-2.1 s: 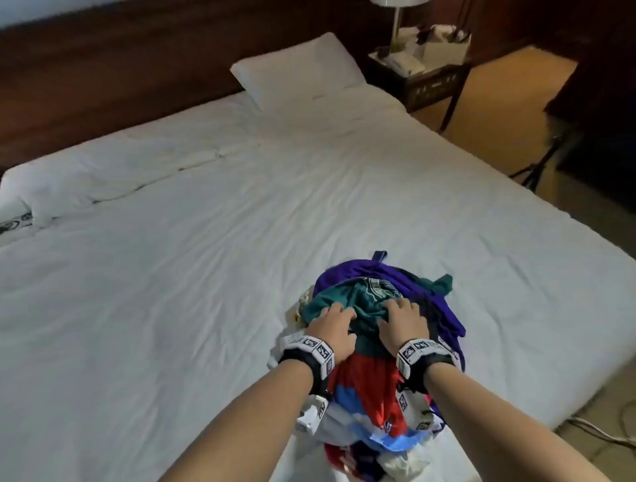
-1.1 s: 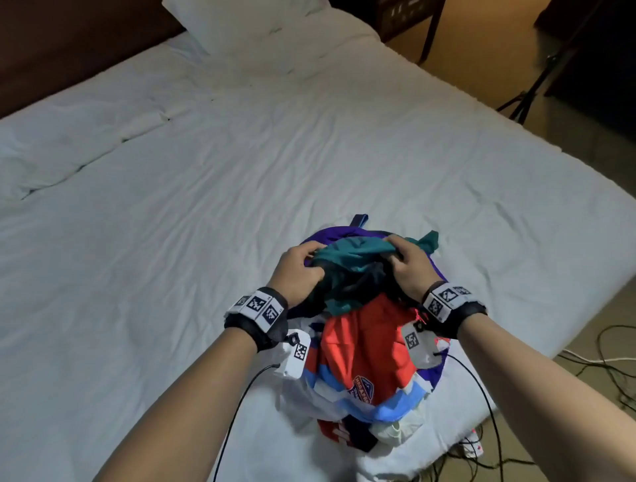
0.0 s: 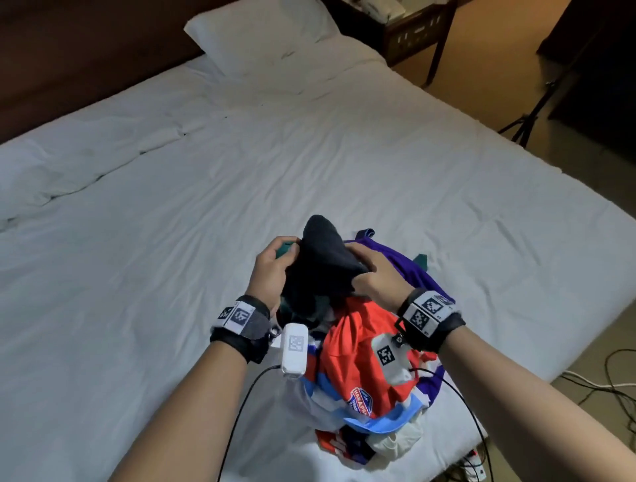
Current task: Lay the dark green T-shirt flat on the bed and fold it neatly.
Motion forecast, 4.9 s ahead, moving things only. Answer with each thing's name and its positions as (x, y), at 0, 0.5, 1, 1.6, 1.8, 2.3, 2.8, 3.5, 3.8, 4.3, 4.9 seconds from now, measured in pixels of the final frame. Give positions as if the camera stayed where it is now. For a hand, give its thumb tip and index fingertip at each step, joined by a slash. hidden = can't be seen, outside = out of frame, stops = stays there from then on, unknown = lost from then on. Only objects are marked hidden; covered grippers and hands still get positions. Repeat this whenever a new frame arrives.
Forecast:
dark green T-shirt with black sleeves: (318, 266) (265, 264) (271, 237) (147, 443) outside outside outside outside outside outside outside
left hand: (297, 250)/(302, 244) (199, 250)/(207, 247) (262, 223)/(263, 216) (64, 463)/(49, 424) outside outside outside outside outside outside outside
right hand: (354, 284)/(334, 257) (331, 274)/(327, 265) (271, 199)/(262, 187) (204, 374)/(215, 382) (230, 403)/(239, 400) outside outside (122, 469)/outside outside/(90, 471) (156, 391)/(167, 404) (156, 423)/(170, 411)

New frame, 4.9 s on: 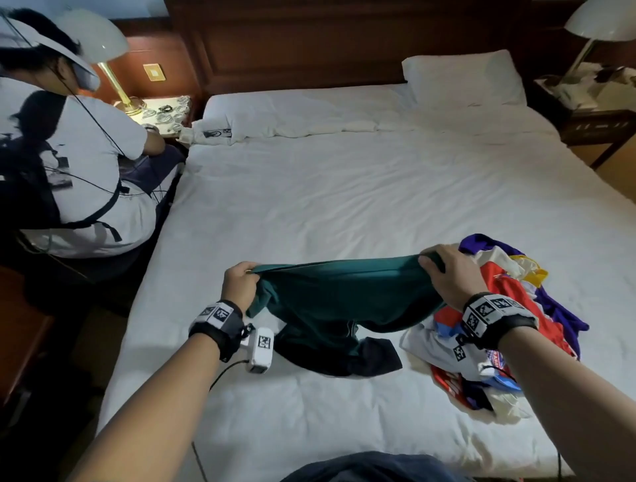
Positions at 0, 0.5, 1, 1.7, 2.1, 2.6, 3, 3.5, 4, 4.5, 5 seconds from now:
dark green T-shirt with black sleeves: (338, 308) (334, 299) (344, 143) (321, 205) (310, 275) (312, 283) (312, 282) (312, 280) (310, 301) stops
left hand: (254, 279)/(265, 272) (249, 249)/(245, 254) (237, 11)/(252, 10) (225, 243)/(236, 236) (224, 364)/(236, 358) (219, 355)/(205, 360) (220, 357)/(216, 356) (219, 348)/(216, 361) (203, 376)/(195, 389) (252, 383)/(239, 369) (283, 419)/(276, 399)
right hand: (423, 257)/(425, 259) (423, 246)/(427, 254) (467, 7)/(470, 20) (411, 241)/(420, 245) (409, 390)/(395, 373) (398, 359)/(410, 358) (395, 359)/(407, 361) (401, 352)/(411, 354) (419, 374)/(425, 382) (353, 379)/(368, 361) (352, 410)/(360, 390)

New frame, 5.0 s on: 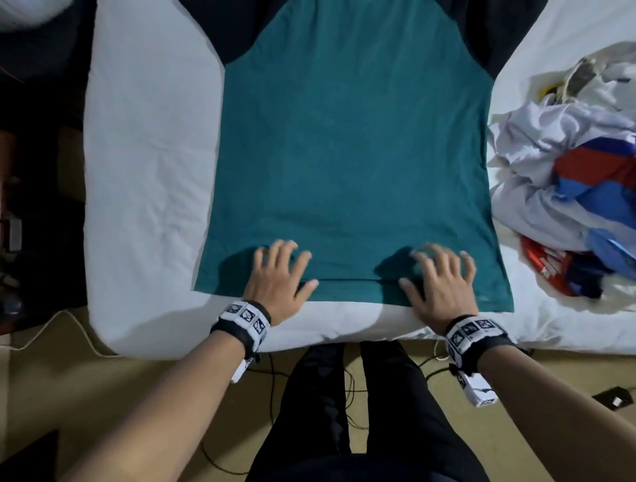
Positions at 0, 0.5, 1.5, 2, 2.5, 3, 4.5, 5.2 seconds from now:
dark green T-shirt with black sleeves: (355, 129) (355, 133) (358, 146) (358, 146) (358, 146) (358, 146) (345, 99) (342, 102)
left hand: (311, 281)/(302, 257) (317, 300)/(315, 305) (346, 250)/(346, 215) (343, 193)/(337, 159) (336, 126)/(327, 92) (343, 59)/(339, 21) (428, 50)/(423, 18) (427, 51)/(421, 18)
right hand: (405, 280)/(417, 257) (396, 302)/(397, 306) (362, 246)/(367, 216) (354, 196)/(358, 167) (372, 127)/(381, 97) (370, 59)/(377, 27) outside (577, 1)/(571, 27)

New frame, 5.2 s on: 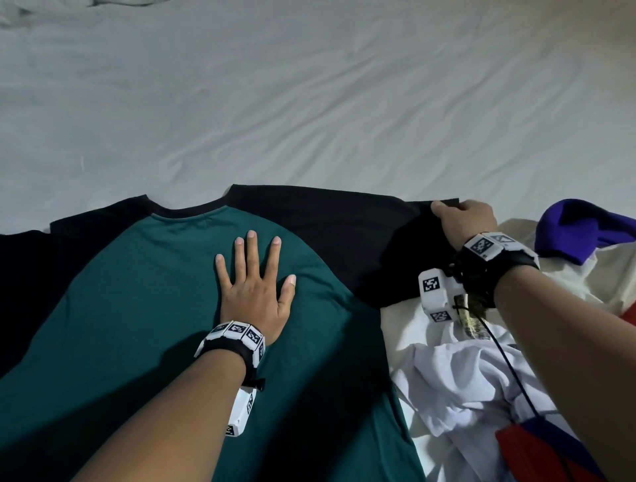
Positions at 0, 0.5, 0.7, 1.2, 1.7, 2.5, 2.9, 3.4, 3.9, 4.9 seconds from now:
dark green T-shirt with black sleeves: (194, 363) (194, 359) (195, 362) (193, 364) (193, 364) (226, 358) (205, 367) (203, 366) (235, 362) (235, 362)
left hand: (290, 277)/(272, 241) (290, 278)/(272, 241) (290, 278)/(272, 241) (290, 278)/(272, 241) (289, 277)/(272, 241) outside outside outside (35, 327)/(33, 283) (52, 391)/(61, 343)
right hand: (439, 199)/(445, 219) (437, 231)/(455, 228) (446, 238)/(476, 219) (361, 251)/(371, 220) (354, 258)/(373, 229) (92, 338)/(134, 295) (97, 336)/(135, 293) (98, 336)/(135, 294) (98, 335)/(136, 292) (107, 335)/(135, 293)

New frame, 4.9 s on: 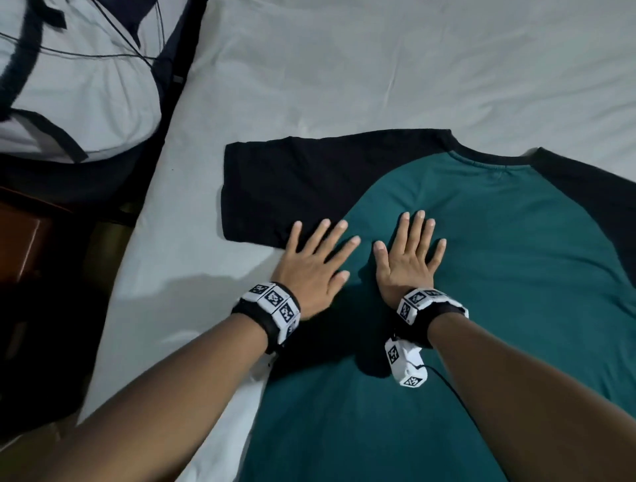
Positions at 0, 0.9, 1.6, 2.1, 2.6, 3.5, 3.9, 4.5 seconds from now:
dark green T-shirt with black sleeves: (462, 318) (462, 318) (462, 318) (430, 341) (424, 337) (420, 379) (439, 407) (441, 406)
left hand: (344, 272)/(351, 236) (483, 400)/(485, 349) (564, 374)/(539, 335) outside/(632, 351) (567, 325)/(569, 325) (511, 413)/(484, 365) outside outside
right hand: (379, 244)/(406, 217) (504, 394)/(515, 349) outside outside outside (606, 407)/(594, 407) outside outside

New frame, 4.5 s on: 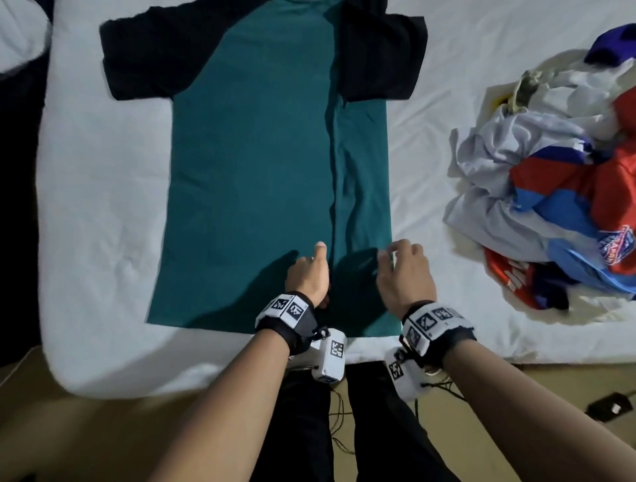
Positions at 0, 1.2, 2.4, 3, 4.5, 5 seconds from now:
dark green T-shirt with black sleeves: (278, 159) (282, 161) (278, 144) (281, 137) (277, 171) (277, 171)
left hand: (323, 239)/(330, 274) (325, 179)/(319, 184) (381, 115)/(392, 96) (350, 66)/(359, 60) (312, 111)/(299, 79) (311, 113)/(299, 81)
right hand: (382, 250)/(386, 254) (369, 213)/(382, 185) (418, 35)/(420, 19) (404, 1)/(406, 14) (344, 88)/(338, 65) (364, 36)/(377, 8)

